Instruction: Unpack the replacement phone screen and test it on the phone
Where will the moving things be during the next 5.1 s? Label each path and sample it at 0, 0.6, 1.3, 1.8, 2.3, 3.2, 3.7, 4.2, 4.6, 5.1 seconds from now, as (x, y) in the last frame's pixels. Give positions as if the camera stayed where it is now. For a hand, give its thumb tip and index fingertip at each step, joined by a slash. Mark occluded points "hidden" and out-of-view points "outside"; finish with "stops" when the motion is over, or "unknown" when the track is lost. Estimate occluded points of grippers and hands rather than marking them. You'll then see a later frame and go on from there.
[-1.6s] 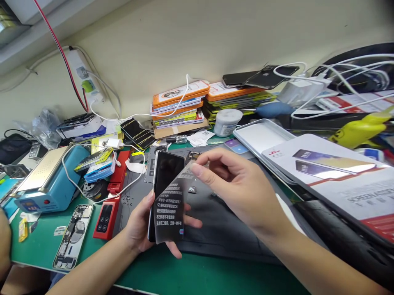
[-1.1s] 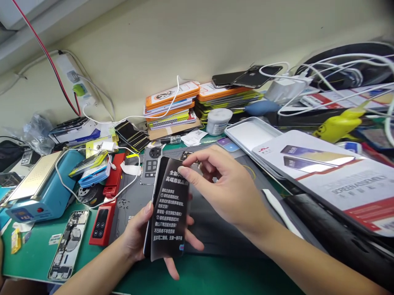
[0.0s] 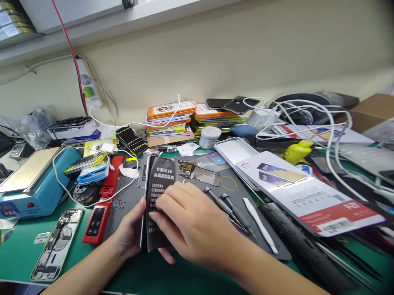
opened phone body with exposed battery: (144, 209) (168, 211) (174, 255) (179, 284) (166, 284) (195, 276) outside outside (179, 279) (178, 276)
replacement screen with copper back: (159, 201) (177, 207) hidden hidden hidden hidden hidden outside hidden hidden
clear protective film with white text: (161, 197) hidden hidden hidden hidden hidden hidden outside hidden hidden
left hand: (146, 197)/(172, 205) (171, 230)/(170, 189) (160, 241)/(160, 210) (183, 280)/(185, 259) (166, 267)/(169, 256) outside/(195, 252) unknown
right hand: (155, 212)/(162, 221) (184, 233)/(182, 208) (178, 245)/(174, 219) (184, 262)/(178, 246) (222, 245)/(220, 248) (204, 264)/(210, 243) unknown

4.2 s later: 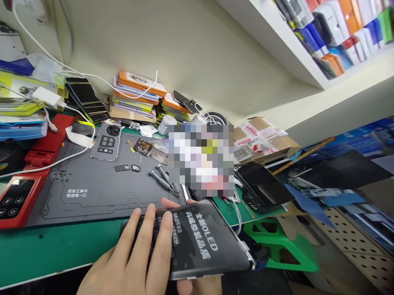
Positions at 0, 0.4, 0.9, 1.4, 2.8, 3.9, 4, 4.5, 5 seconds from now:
opened phone body with exposed battery: (191, 276) (129, 242) stops
left hand: (137, 256)/(171, 220) (136, 234)/(130, 220) (132, 232)/(128, 219) (130, 233)/(129, 221) (119, 227)/(126, 214) (128, 235)/(131, 223) stops
right hand: (170, 248)/(163, 212) (168, 216)/(166, 212) (146, 213)/(137, 217) (142, 211)/(132, 215) (141, 210)/(134, 215) (141, 212)/(133, 216) (141, 213)/(132, 215) (139, 208)/(135, 218) (138, 212)/(138, 218)

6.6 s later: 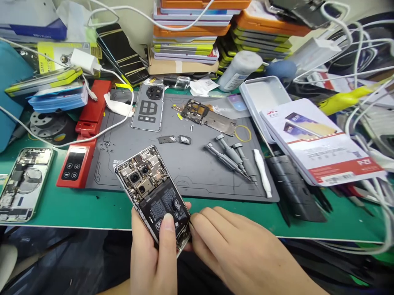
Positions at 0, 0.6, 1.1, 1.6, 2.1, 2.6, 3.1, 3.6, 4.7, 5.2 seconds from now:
opened phone body with exposed battery: (156, 201) (155, 197) (154, 196) (159, 199) (195, 211) (186, 216) (187, 228) (167, 216) (173, 230) (143, 230)
replacement screen with copper back: hidden hidden hidden hidden hidden hidden hidden (211, 235) (197, 245) (291, 269)
small blue pull tab: hidden hidden hidden hidden hidden hidden hidden (228, 180) (202, 179) (333, 173)
left hand: (170, 210)/(148, 191) (169, 206)/(148, 190) (168, 200)/(158, 193) (168, 201)/(156, 186) (199, 208)/(166, 175) (235, 265)/(160, 177) (221, 282)/(162, 186) (192, 243)/(165, 183) (197, 253)/(172, 185) (133, 231)/(171, 194)
right hand: (198, 228)/(198, 244) (200, 226)/(196, 245) (185, 225)/(196, 237) (205, 216)/(203, 222) (230, 198)/(178, 184) (229, 236)/(184, 187) (255, 260)/(190, 156) (245, 228)/(195, 151) (196, 215)/(186, 152) (282, 199)/(239, 144)

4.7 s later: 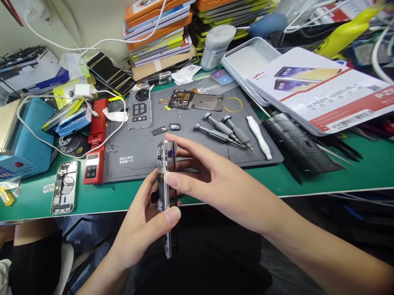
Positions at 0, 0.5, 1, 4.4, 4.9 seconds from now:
opened phone body with exposed battery: (164, 197) (139, 195) hidden (135, 167) (132, 161)
replacement screen with copper back: (174, 198) (238, 200) hidden hidden (290, 182)
small blue pull tab: (172, 153) (254, 123) hidden hidden (301, 130)
left hand: (175, 204)/(164, 167) (126, 193)/(159, 171) unknown
right hand: (165, 176)/(162, 138) (215, 152)/(201, 121) unknown

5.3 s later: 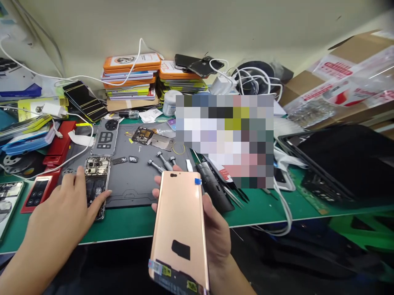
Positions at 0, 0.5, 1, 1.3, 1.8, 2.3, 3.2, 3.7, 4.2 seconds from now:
replacement screen with copper back: (180, 232) (132, 237) (126, 228) (123, 223) (122, 227) (123, 224) (124, 225) (125, 227) (125, 230)
small blue pull tab: (198, 181) (156, 189) (142, 188) (137, 186) hidden hidden hidden hidden (141, 188)
right hand: (201, 190)/(177, 170) (150, 201)/(138, 176) (140, 185)/(140, 172) (138, 182)/(139, 177) (136, 184)/(137, 186) (140, 184)/(139, 191) (135, 192)/(131, 200) (139, 197)/(132, 201) (140, 183)/(147, 199)

